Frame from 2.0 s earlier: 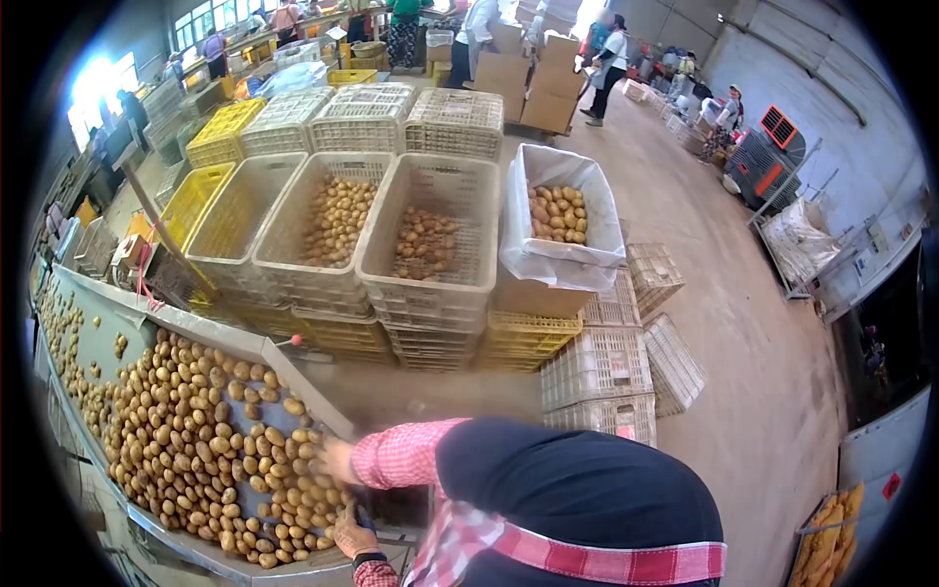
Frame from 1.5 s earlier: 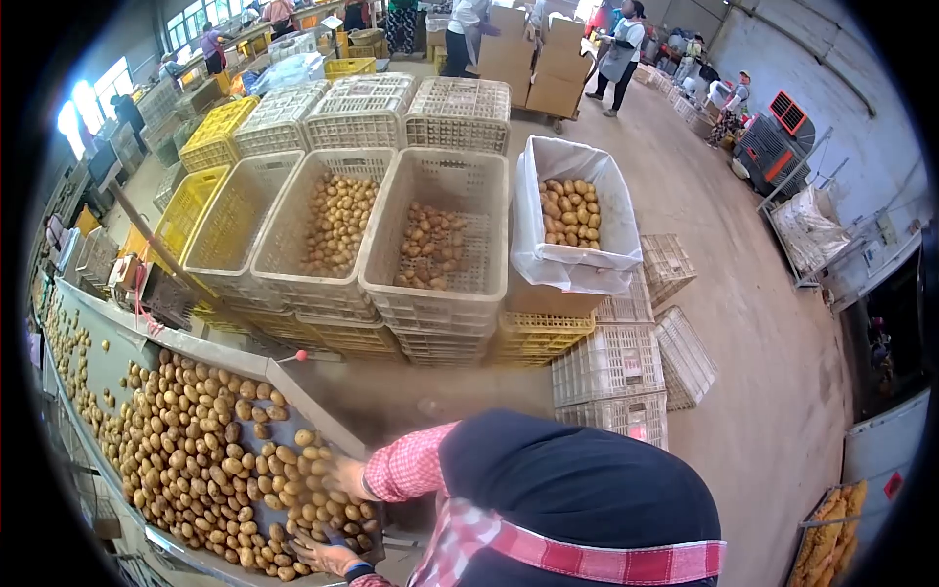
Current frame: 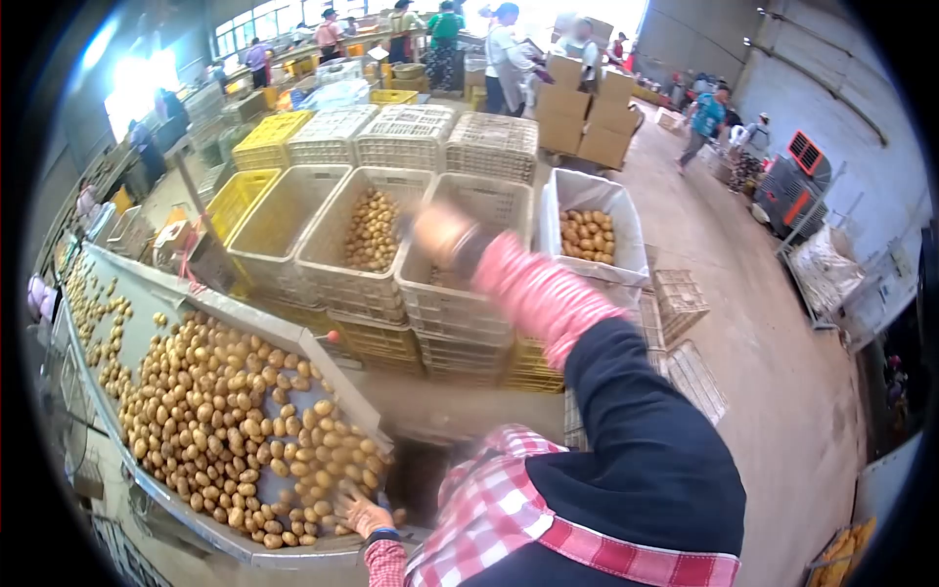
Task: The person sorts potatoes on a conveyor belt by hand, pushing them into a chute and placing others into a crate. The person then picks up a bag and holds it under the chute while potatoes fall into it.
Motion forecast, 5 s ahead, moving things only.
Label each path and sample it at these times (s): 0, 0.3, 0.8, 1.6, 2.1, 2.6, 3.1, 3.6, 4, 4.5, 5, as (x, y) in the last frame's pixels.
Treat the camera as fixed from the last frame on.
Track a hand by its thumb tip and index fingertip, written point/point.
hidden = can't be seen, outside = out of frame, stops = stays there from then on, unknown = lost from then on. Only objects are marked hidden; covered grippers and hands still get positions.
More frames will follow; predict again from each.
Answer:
loose bunch of potatoes: (326, 470) (314, 484) (316, 478) (341, 474) (318, 485) (330, 499) (322, 490) (334, 494) (327, 494) (313, 474) (318, 482)
yellow-brown potato: hidden hidden hidden hidden hidden hidden (324, 495) (308, 409) hidden hidden hidden
small yellow potato: hidden hidden hidden hidden hidden hidden hidden hidden (256, 356) (291, 421) hidden
left hand: (385, 501)/(341, 482) (378, 508)/(347, 488) (365, 490)/(323, 478) (374, 495)/(343, 484) (371, 498)/(352, 485) (372, 496)/(364, 492) (376, 501)/(365, 492) (377, 497)/(371, 494) (371, 496)/(364, 493) (349, 487)/(314, 479) (329, 485)/(297, 489)
right hand: (410, 227)/(404, 223) (326, 455)/(299, 446) (321, 458)/(303, 444) (348, 450)/(325, 444) (271, 437)/(256, 442) (296, 478)/(280, 480) (346, 505)/(336, 508) (319, 405)/(305, 407) (281, 364)/(260, 352) (313, 415)/(290, 415) (366, 470)/(343, 473)

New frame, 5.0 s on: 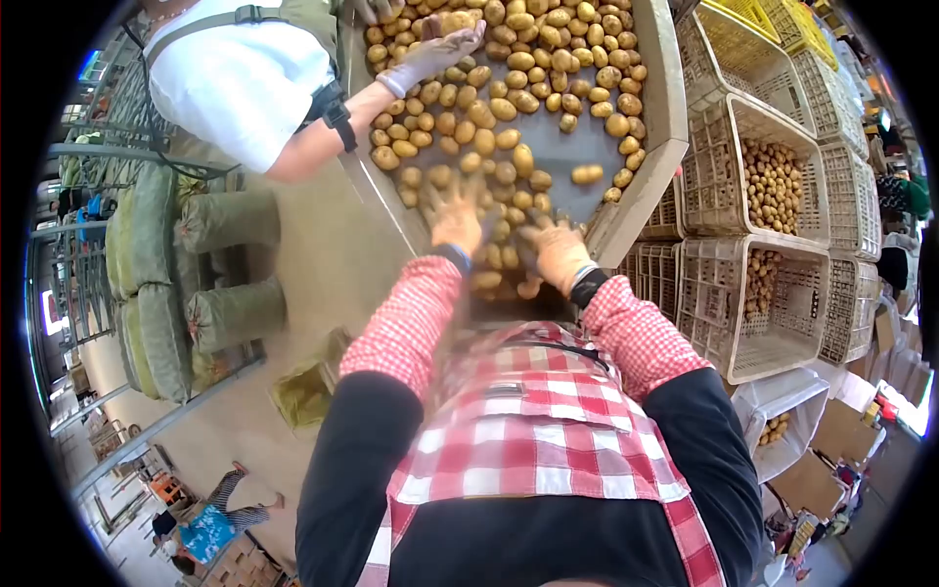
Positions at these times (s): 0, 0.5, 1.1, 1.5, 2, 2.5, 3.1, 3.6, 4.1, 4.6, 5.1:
loose bunch of potatoes: (499, 198) (501, 202) (538, 221) (510, 209) (513, 209) (500, 187) (522, 194) (506, 191) (498, 192) (502, 199) (483, 190)
left hand: (499, 211)/(475, 170) (485, 233)/(475, 201) (505, 236)/(509, 209) (497, 237)/(490, 202) (494, 245)/(488, 215) (505, 274)/(507, 258) (504, 278)/(511, 263) (504, 285)/(514, 274) (507, 271)/(509, 261) (493, 260)/(495, 250) (497, 258)/(499, 250)
right hand: (539, 259)/(523, 228) (532, 136)/(521, 127) (657, 141)/(641, 128) (536, 258)/(530, 224) (548, 237)/(538, 212) (433, 195)/(421, 188) (451, 228)/(449, 225) (512, 246)/(496, 235) (570, 179)/(542, 157) (539, 199)/(531, 182) (532, 203)/(516, 182)

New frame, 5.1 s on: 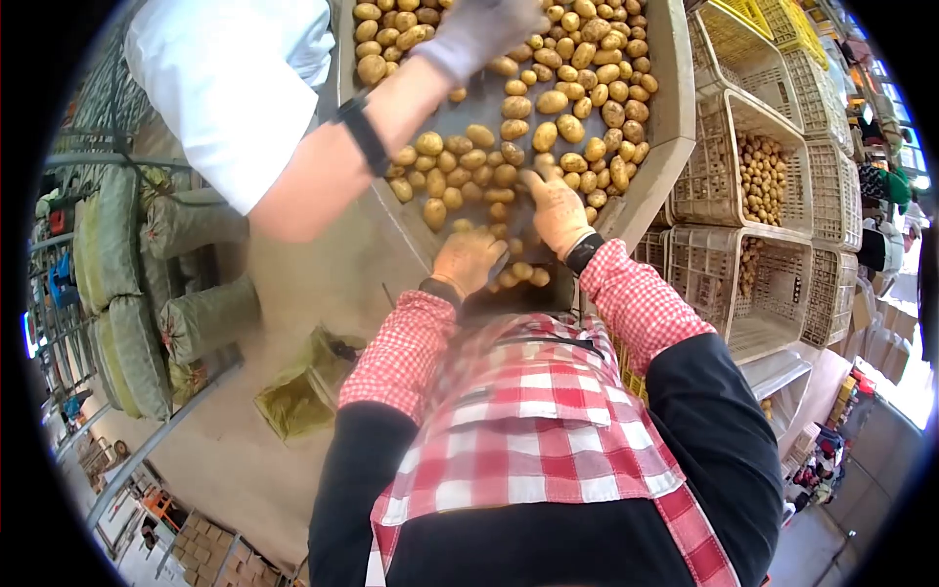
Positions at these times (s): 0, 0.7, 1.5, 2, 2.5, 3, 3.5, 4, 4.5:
loose bunch of potatoes: (484, 183) (495, 199) (479, 185) (480, 172) (501, 210) (491, 173) (493, 181) (487, 186) (522, 196)
left hand: (500, 256)/(500, 247) (491, 254)/(498, 248) (497, 255)/(498, 243) (501, 252)/(496, 244) (499, 252)/(499, 241) (498, 249)/(495, 240) (490, 251)/(495, 242) (496, 251)/(495, 241) (529, 201)/(523, 173)
right hand: (538, 198)/(521, 176) (668, 175)/(663, 153) (535, 203)/(521, 182) (515, 214)/(487, 192) (598, 213)/(582, 191) (564, 105)/(536, 75) (561, 154)/(547, 124) (591, 200)/(578, 164) (587, 167)/(561, 135)

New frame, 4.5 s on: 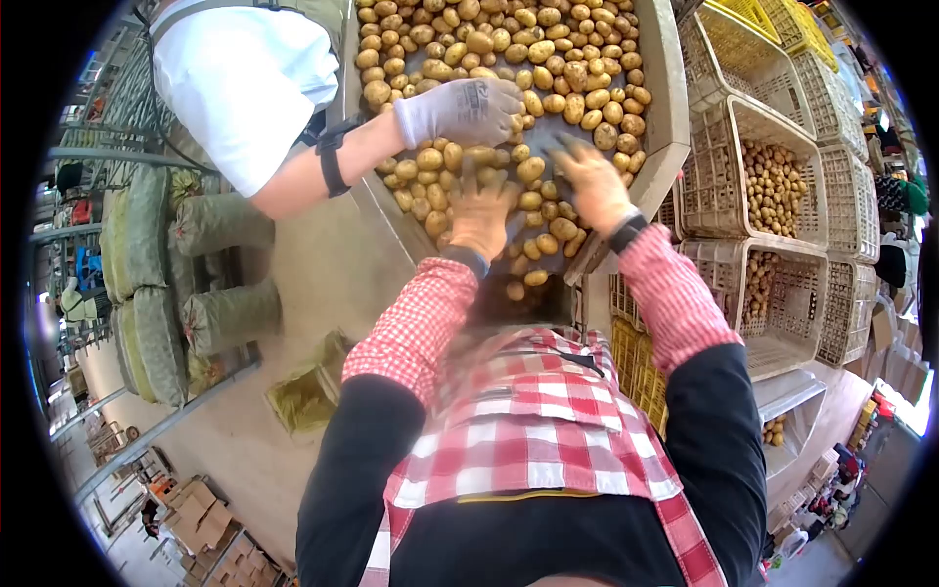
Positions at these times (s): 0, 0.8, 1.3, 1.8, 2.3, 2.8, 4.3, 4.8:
loose bunch of potatoes: (514, 205) (477, 195) (489, 195) (462, 193) (461, 188) (481, 233) (498, 206) (494, 187)
yellow-brown potato: hidden hidden hidden hidden (492, 168) (541, 232) hidden hidden
left hand: (522, 211)/(517, 183) (498, 265)/(501, 250) (500, 265)/(500, 250) (506, 285)/(518, 262) (500, 280)/(505, 267) (502, 279)/(507, 265) (527, 304)/(535, 284) (482, 247)/(466, 205)
right hand: (576, 176)/(549, 146) (529, 146)/(509, 132) (817, 182)/(822, 165) (500, 193)/(486, 152) (492, 201)/(478, 182) (540, 225)/(527, 205) (705, 172)/(702, 150) (545, 239)/(530, 225)

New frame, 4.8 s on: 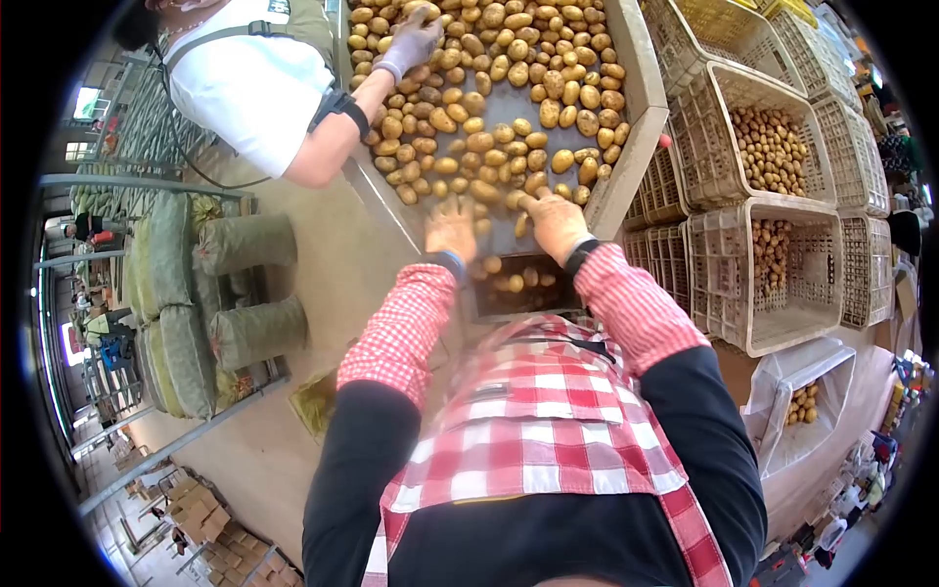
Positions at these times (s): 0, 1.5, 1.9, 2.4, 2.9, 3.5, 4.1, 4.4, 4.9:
loose bunch of potatoes: (487, 173) (505, 185) (519, 195) (507, 182) (508, 202) (476, 208) (490, 195) (471, 189) (488, 196)
left hand: (483, 233)/(464, 194) (415, 145)/(405, 119) (494, 206)/(493, 177) (504, 202)/(485, 170) (486, 201)/(469, 167) (507, 271)/(515, 256) (510, 273)/(519, 253) (507, 276)/(518, 259) (506, 273)/(515, 260)
right hand: (539, 216)/(524, 204) (672, 106)/(680, 78) (540, 97)/(537, 71) (527, 231)/(514, 210) (543, 231)/(531, 210) (498, 176)/(476, 158) (734, 212)/(739, 183) (513, 170)/(494, 148) (600, 147)/(584, 124)

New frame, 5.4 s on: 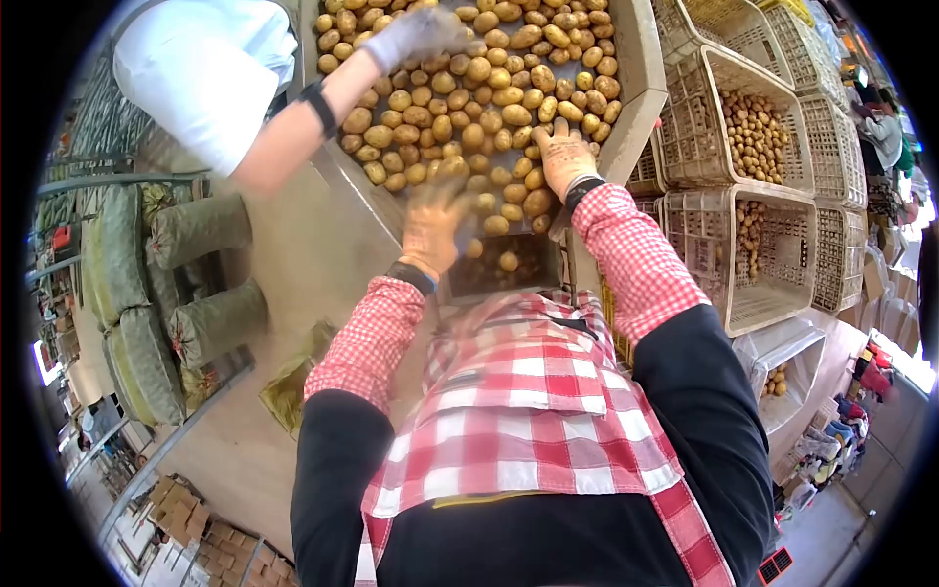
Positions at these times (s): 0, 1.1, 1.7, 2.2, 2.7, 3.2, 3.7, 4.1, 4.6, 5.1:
loose bunch of potatoes: (484, 173) (439, 149) (449, 148) (478, 160) (485, 162) (482, 154) (482, 160) (494, 175) (509, 171) (490, 169)
left hand: (477, 220)/(480, 194) (485, 234)/(483, 219) (483, 232)/(482, 219) (486, 237)/(485, 223) (482, 228)/(482, 219) (486, 231)/(484, 220) (467, 156)/(450, 129) (497, 265)/(498, 241) (489, 232)/(501, 192) (485, 246)/(506, 223)
right hand: (552, 149)/(540, 133) (481, 134)/(463, 116) (497, 131)/(476, 96) (657, 102)/(646, 68) (558, 95)/(545, 84) (798, 191)/(816, 187) (516, 180)/(515, 144) (559, 148)/(556, 135) (555, 162)/(534, 142) (573, 104)/(572, 79)

